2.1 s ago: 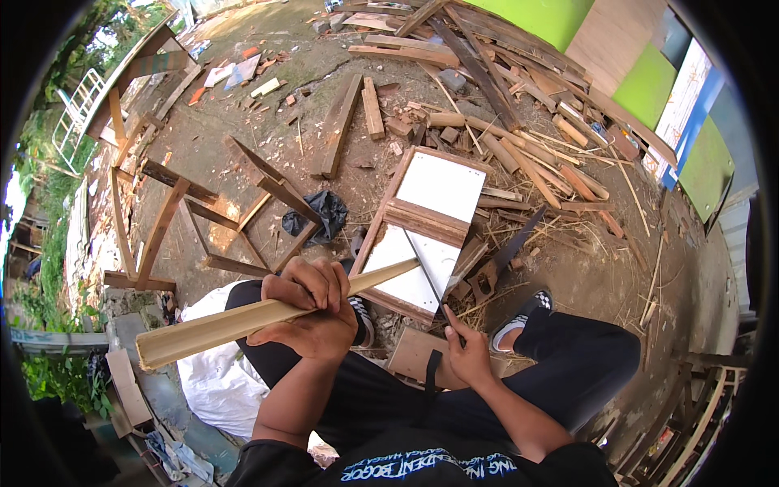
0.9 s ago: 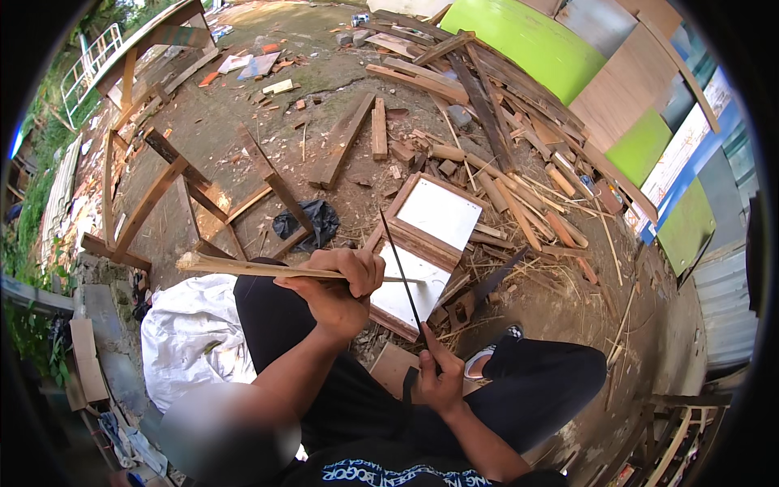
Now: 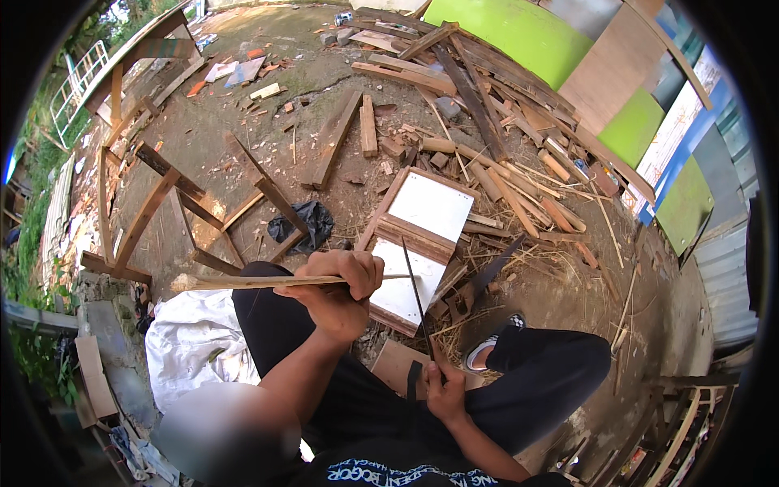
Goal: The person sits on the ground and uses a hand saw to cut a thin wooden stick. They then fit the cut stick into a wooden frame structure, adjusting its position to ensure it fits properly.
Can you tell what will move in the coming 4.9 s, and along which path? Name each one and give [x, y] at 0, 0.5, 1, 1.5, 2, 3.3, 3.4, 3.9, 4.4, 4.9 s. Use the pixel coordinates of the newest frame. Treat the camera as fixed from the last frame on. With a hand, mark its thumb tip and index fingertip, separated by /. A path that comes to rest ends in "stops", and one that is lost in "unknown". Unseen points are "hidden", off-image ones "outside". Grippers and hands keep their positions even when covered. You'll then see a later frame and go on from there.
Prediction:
flat bamboo strip: [304, 280] [305, 277] [303, 290] [301, 293] [303, 298] [303, 291] [303, 290] [301, 275] [303, 270] [294, 238]
machete with wooden handle: [424, 321] [431, 314] [410, 301] [393, 303] [401, 302] [422, 327] [422, 327] [429, 325] [432, 327] [434, 330]
left hand: [260, 294]/[349, 297] [254, 289]/[348, 295] [253, 303]/[341, 305] [247, 309]/[343, 309] [256, 315]/[343, 310] [255, 305]/[345, 303] [254, 303]/[345, 301] [252, 293]/[345, 290] [251, 287]/[340, 286] [211, 224]/[275, 228]
right hand: [431, 362]/[434, 338] [435, 356]/[436, 335] [417, 342]/[418, 317] [406, 348]/[407, 320] [411, 346]/[413, 320] [424, 367]/[428, 346] [425, 366]/[428, 345] [430, 365]/[433, 344] [435, 363]/[438, 342] [437, 360]/[436, 344]

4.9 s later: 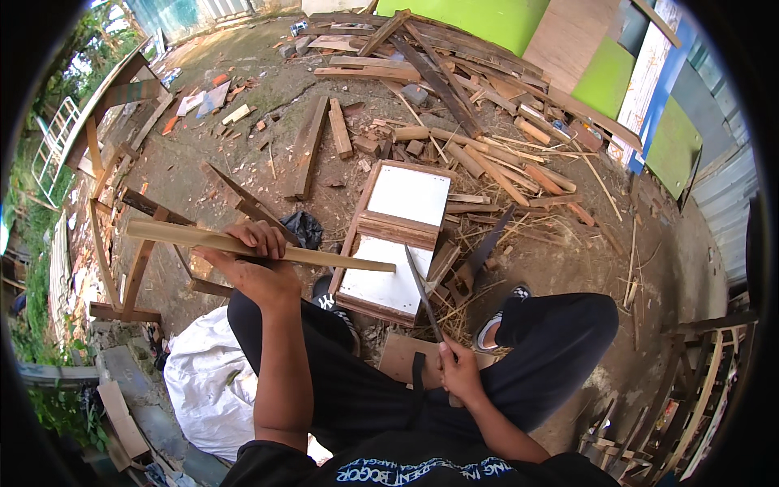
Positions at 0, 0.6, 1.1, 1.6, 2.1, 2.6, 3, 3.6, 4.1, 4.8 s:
flat bamboo strip: [268, 251] [265, 253] [257, 270] [259, 270] [260, 269] [264, 271] [261, 275] [262, 278] [266, 282] [270, 283]
machete with wooden handle: [432, 317] [402, 300] [395, 295] [417, 300] [417, 305] [402, 310] [396, 316] [411, 313] stops
left hand: [190, 253]/[249, 245] [206, 258]/[246, 243] [231, 277]/[275, 271] [238, 277]/[281, 272] [244, 276]/[287, 273] [203, 285]/[276, 285] [197, 292]/[270, 292] [205, 296]/[280, 295] [206, 300]/[283, 299] [209, 302]/[286, 301]
right hand: [440, 345]/[438, 329] [416, 339]/[413, 313] [407, 334]/[405, 307] [421, 335]/[419, 316] [425, 340]/[424, 320] [422, 350]/[417, 327] [417, 358]/[413, 334] [423, 355]/[422, 333] [426, 350]/[425, 330] [428, 351]/[426, 334]

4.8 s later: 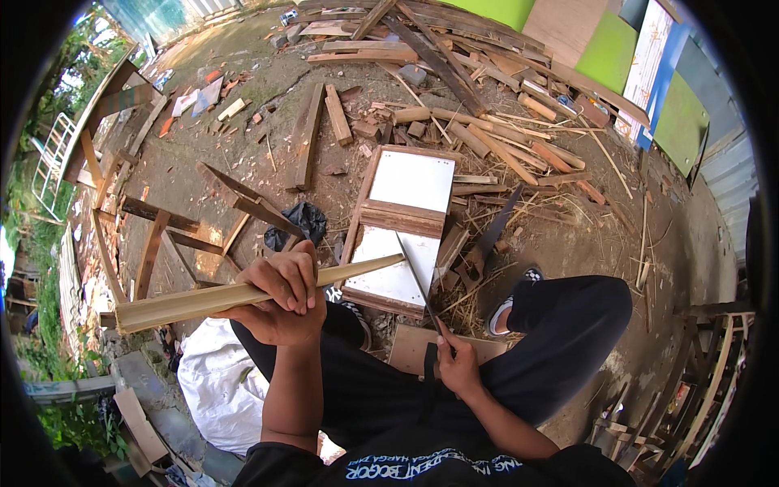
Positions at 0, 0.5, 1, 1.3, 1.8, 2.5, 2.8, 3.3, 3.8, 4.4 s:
flat bamboo strip: [265, 291] [261, 297] [262, 305] [263, 303] [267, 302] [271, 303] [262, 274] [292, 259] [327, 219] [394, 171]
machete with wooden handle: [427, 303] [404, 295] [407, 297] [410, 298] [418, 299] [426, 300] [433, 301] [489, 172] [428, 209] [429, 202]
left hand: [203, 316]/[284, 307] [197, 326]/[282, 317] [197, 336]/[285, 325] [199, 332]/[285, 320] [201, 332]/[286, 322] [209, 329]/[292, 319] [181, 296]/[254, 292] [177, 245]/[220, 250] [244, 184]/[288, 186] [313, 139]/[338, 137]
right hand: [439, 342]/[437, 324] [416, 329]/[414, 306] [419, 333]/[418, 307] [420, 333]/[420, 309] [427, 336]/[426, 313] [438, 331]/[437, 309] [445, 327]/[445, 309] [491, 234]/[494, 239] [435, 252]/[429, 247] [423, 232]/[421, 235]

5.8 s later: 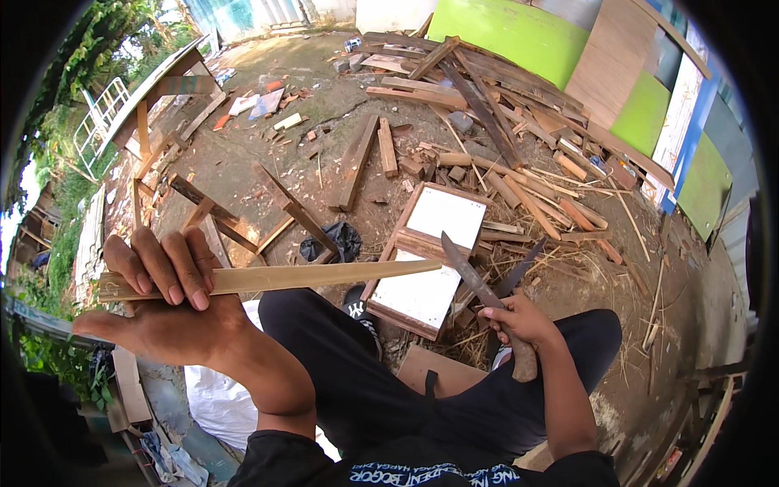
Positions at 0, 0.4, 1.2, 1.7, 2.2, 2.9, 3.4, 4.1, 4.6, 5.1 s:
flat bamboo strip: [280, 278] [313, 277] [338, 295] [353, 299] [359, 303] [360, 309] [361, 309] [361, 303] [360, 296] [360, 308]
machete with wooden handle: [487, 296] [493, 294] [387, 310] [396, 316] [356, 328] [370, 329] [380, 331] [421, 333] [444, 331] [377, 316]
left hand: [76, 307]/[148, 295] [165, 263]/[243, 268] [174, 352]/[262, 323] [181, 379]/[271, 340] [185, 389]/[278, 357] [188, 395]/[293, 371] [189, 396]/[291, 370] [186, 388]/[276, 359] [192, 393]/[252, 340] [187, 396]/[267, 373]
right hand: [486, 310]/[482, 317] [500, 326]/[489, 311] [413, 366]/[412, 330] [422, 367]/[422, 335] [406, 383]/[400, 345] [415, 386]/[409, 349] [426, 379]/[422, 346] [442, 371]/[443, 347] [450, 363]/[451, 341] [403, 374]/[401, 335]

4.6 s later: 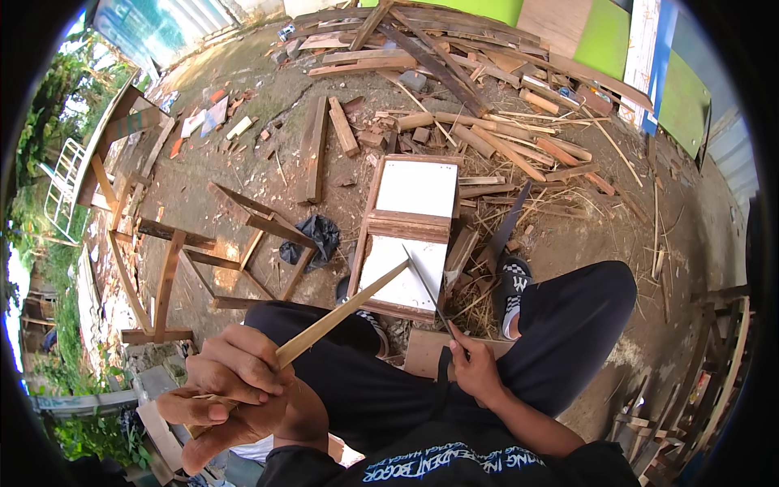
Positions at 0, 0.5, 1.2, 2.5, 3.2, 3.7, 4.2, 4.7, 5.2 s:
flat bamboo strip: [316, 330] [322, 341] [320, 343] [295, 320] [299, 354] [301, 351] [303, 336] [299, 332] [291, 338]
machete with wooden handle: [439, 312] [357, 325] [408, 314] [437, 307] [363, 321] [389, 316] [400, 313] [433, 303] [387, 310]
left hand: [187, 470]/[216, 413] [183, 474]/[244, 436] [192, 475]/[255, 432] [148, 411]/[204, 373] [185, 456]/[252, 415] [194, 467]/[263, 421] [175, 453]/[248, 405] [164, 430]/[234, 392] [168, 433]/[233, 395]
right hand: [453, 344]/[449, 320] [401, 378]/[387, 341] [431, 352]/[421, 321] [451, 339]/[449, 318] [397, 379]/[387, 341] [422, 365]/[412, 333] [429, 354]/[423, 327] [443, 328]/[443, 307] [407, 351]/[401, 317]

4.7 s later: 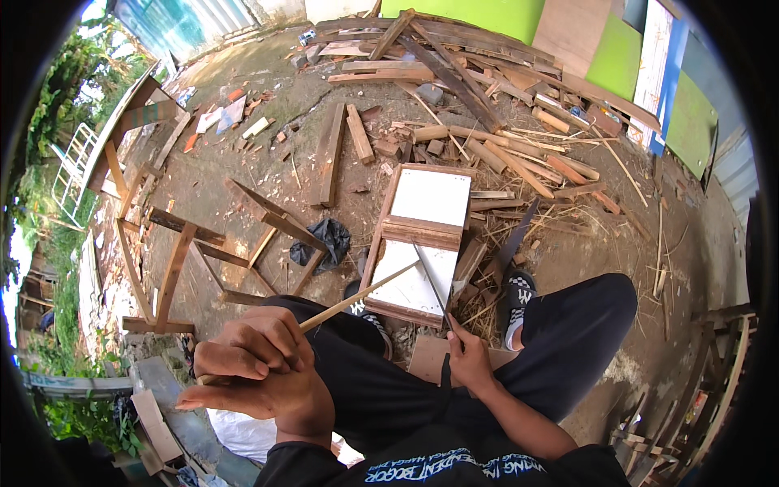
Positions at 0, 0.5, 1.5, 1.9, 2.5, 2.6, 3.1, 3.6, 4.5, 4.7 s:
flat bamboo strip: [323, 317] [315, 321] [323, 328] [323, 328] [315, 325] [315, 321] [306, 308] [302, 297] [301, 294] [291, 284]
machete with wooden handle: [442, 307] [400, 309] [368, 319] [354, 317] [423, 311] [417, 309] [416, 312] [437, 314] [445, 310] [448, 306]
left hand: [172, 407]/[252, 373] [178, 410]/[250, 375] [188, 426]/[263, 386] [193, 429]/[270, 388] [175, 411]/[252, 379] [181, 413]/[257, 376] [162, 380]/[231, 348] [149, 353]/[217, 330] [148, 354]/[215, 322] [140, 332]/[199, 301]
right hand: [451, 331]/[451, 311] [417, 350]/[413, 316] [418, 372]/[405, 338] [403, 367]/[392, 331] [436, 339]/[431, 313] [431, 342]/[426, 313] [437, 339]/[434, 314] [450, 337]/[448, 316] [455, 332]/[454, 313] [459, 331]/[458, 314]

